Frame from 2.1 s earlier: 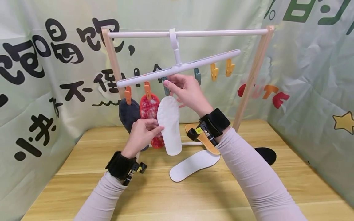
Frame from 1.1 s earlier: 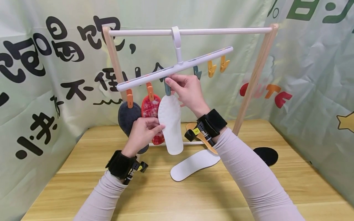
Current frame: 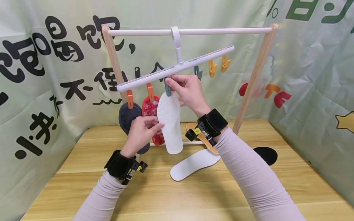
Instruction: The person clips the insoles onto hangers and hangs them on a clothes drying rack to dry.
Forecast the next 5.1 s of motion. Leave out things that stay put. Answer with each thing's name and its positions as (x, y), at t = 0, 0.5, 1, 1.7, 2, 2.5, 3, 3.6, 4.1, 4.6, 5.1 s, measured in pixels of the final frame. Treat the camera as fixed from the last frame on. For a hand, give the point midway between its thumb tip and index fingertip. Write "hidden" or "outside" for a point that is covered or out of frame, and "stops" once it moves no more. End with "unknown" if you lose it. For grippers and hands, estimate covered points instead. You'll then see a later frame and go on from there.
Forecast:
white textured insole: (170, 123) (170, 123) (170, 122) (171, 122) (171, 122) (169, 120) (169, 119) (171, 116) (168, 111) stops
left hand: (166, 124) (166, 124) (166, 123) (167, 124) (167, 124) (166, 124) (165, 123) (165, 124) (166, 125) (168, 127) (172, 129)
right hand: (169, 80) (169, 80) (169, 80) (169, 80) (169, 80) (169, 80) (168, 80) (171, 82) (176, 87) (181, 92) (185, 99)

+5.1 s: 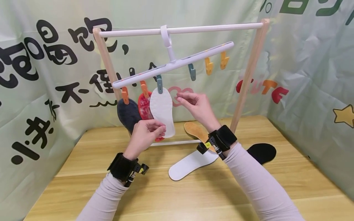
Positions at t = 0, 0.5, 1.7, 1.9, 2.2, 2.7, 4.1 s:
orange insole: (199, 133) (199, 133) (199, 133) (199, 133) (199, 133) (199, 133) (214, 135)
left hand: (168, 129) (177, 129) (194, 129) (195, 130) (197, 130) (200, 132) (200, 137)
right hand: (180, 98) (185, 104) (200, 116) (202, 117) (203, 120) (205, 123) (211, 132)

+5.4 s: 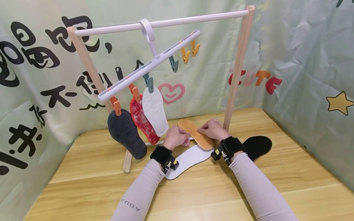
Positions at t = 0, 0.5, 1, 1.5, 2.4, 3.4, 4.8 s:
orange insole: (196, 134) (195, 135) (195, 133) (195, 130) (194, 128) (193, 125) (193, 121)
left hand: (193, 136) (193, 136) (194, 136) (193, 134) (190, 126) (188, 123) (189, 120)
right hand: (202, 131) (201, 132) (201, 132) (200, 130) (199, 129) (200, 128) (202, 119)

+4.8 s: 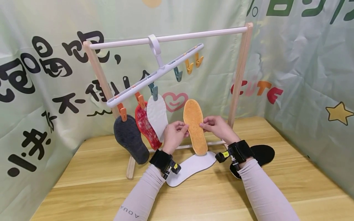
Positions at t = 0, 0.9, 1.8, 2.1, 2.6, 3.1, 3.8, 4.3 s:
orange insole: (195, 127) (194, 125) (194, 123) (194, 124) (193, 123) (191, 122) (186, 119) (184, 119)
left hand: (191, 127) (191, 123) (191, 121) (190, 119) (189, 118) (187, 117) (181, 115) (180, 114)
right hand: (203, 126) (203, 125) (204, 124) (204, 125) (202, 124) (201, 122) (194, 95) (184, 77)

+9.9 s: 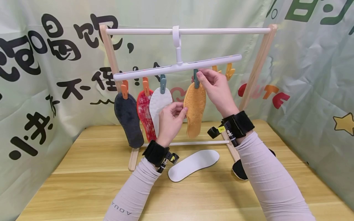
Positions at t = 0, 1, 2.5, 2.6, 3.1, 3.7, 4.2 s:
orange insole: (195, 109) (195, 108) (197, 102) stops
left hand: (190, 107) (190, 109) (195, 118) (196, 120) (202, 129) (204, 140) (203, 143)
right hand: (199, 72) (208, 88) (213, 121) (213, 125) (215, 138) (220, 154) (217, 159)

